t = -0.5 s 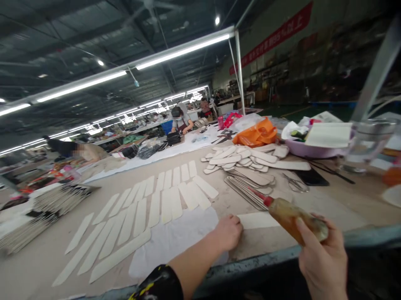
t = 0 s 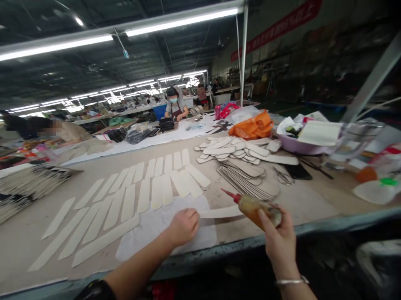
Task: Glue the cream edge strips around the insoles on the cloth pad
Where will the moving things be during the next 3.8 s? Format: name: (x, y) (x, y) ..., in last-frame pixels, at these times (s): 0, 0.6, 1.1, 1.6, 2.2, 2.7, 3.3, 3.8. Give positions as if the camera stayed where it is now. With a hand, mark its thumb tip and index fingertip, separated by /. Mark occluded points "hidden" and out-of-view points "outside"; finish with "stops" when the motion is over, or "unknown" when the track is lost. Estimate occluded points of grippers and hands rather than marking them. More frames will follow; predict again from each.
glue bottle with red nozzle: (256, 209) (196, 228) (195, 226) (228, 209) (191, 229) (206, 229) (207, 225) (232, 212)
cream strip: (219, 212) (186, 213) (189, 213) (192, 214) stops
left hand: (198, 222)/(199, 222) (172, 237)/(175, 237) stops
right hand: (264, 214)/(274, 206) (208, 235)/(202, 223) (207, 234)/(198, 223) (235, 217)/(233, 206) (204, 238)/(195, 225) (219, 239)/(209, 226) (219, 235)/(212, 222) (241, 219)/(239, 209)

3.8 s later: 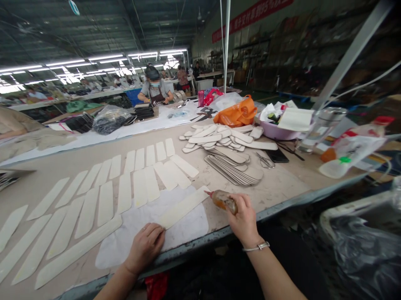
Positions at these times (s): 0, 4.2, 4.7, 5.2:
glue bottle with red nozzle: (222, 200) hidden hidden (189, 215)
cream strip: (183, 208) (63, 270) (74, 264) (65, 272)
left hand: (162, 233)/(165, 231) (21, 276)/(22, 266) outside outside

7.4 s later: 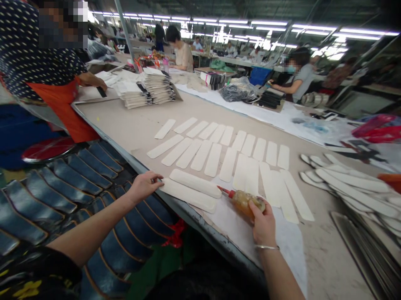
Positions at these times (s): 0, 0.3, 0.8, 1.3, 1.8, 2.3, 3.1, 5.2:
glue bottle with red nozzle: (246, 204) (245, 203) (245, 204) (271, 206) (337, 270) (365, 299) outside hidden
left hand: (163, 183)/(163, 178) (165, 181)/(167, 176) (209, 193)/(216, 193) (211, 192)/(216, 194) (215, 190)/(216, 190) (217, 180)/(221, 183) outside/(342, 271) outside/(336, 293)
right hand: (251, 203)/(256, 198) (252, 202)/(256, 198) (252, 203)/(256, 198) (279, 208)/(275, 207) (352, 284)/(346, 285) outside outside unknown

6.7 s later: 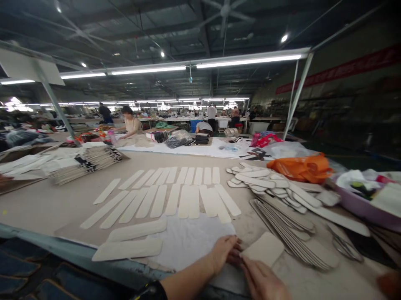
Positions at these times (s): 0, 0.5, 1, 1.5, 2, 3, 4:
cream strip: (173, 200) (173, 200) (173, 200) (174, 196) (163, 205) (226, 239) (235, 257)
dark-edged insole: (262, 253) (246, 259) (238, 257) (237, 257) (238, 255) (246, 264) (240, 257)
left hand: (238, 241)/(242, 245) (228, 251)/(230, 241) (174, 212)/(172, 214) (175, 215)/(171, 215) (178, 192)/(177, 193) (215, 232)/(211, 233) (212, 240)/(207, 243)
right hand: (247, 270)/(241, 256) (265, 265)/(264, 246) (260, 266)/(262, 247) (260, 258)/(262, 238) (263, 252)/(262, 239) (284, 255)/(275, 250) (277, 267)/(277, 268)

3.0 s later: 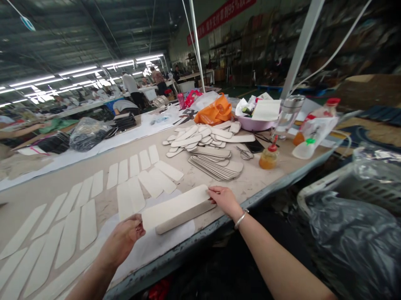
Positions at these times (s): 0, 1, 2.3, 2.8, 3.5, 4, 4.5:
cream strip: (175, 207) (191, 212) (190, 213) (190, 213) (190, 212) (189, 212) (184, 214)
left hand: (143, 218)/(142, 220) (159, 220)/(157, 225) (156, 234)/(161, 228) (155, 234)/(160, 229) (155, 234)/(159, 230) (158, 234)/(161, 230) (156, 231)/(157, 228)
right hand: (209, 190)/(205, 190) (212, 198)/(213, 199) (212, 199)/(212, 198) (210, 198)/(211, 198) (211, 199)/(212, 197) (167, 240)/(167, 212) (197, 216)/(203, 195)

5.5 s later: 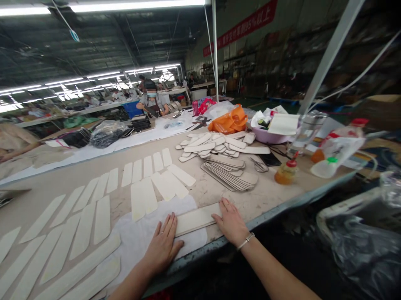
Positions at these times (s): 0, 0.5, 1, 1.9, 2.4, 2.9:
cream strip: (198, 218) (199, 219) (189, 218) (184, 214) (186, 217) (226, 131)
dark-edged insole: (198, 220) (200, 222) (189, 220) (184, 215) (186, 218) (226, 132)
left hand: (180, 240)/(177, 218) (171, 234)/(168, 216) (161, 229)/(163, 228) (159, 228)/(161, 226) (154, 226)/(160, 227) (163, 228)/(165, 224)
right hand: (214, 214)/(219, 200) (222, 203)/(219, 203) (217, 202)/(216, 197) (213, 201)/(217, 209) (212, 205)/(216, 212) (233, 154)/(237, 152)

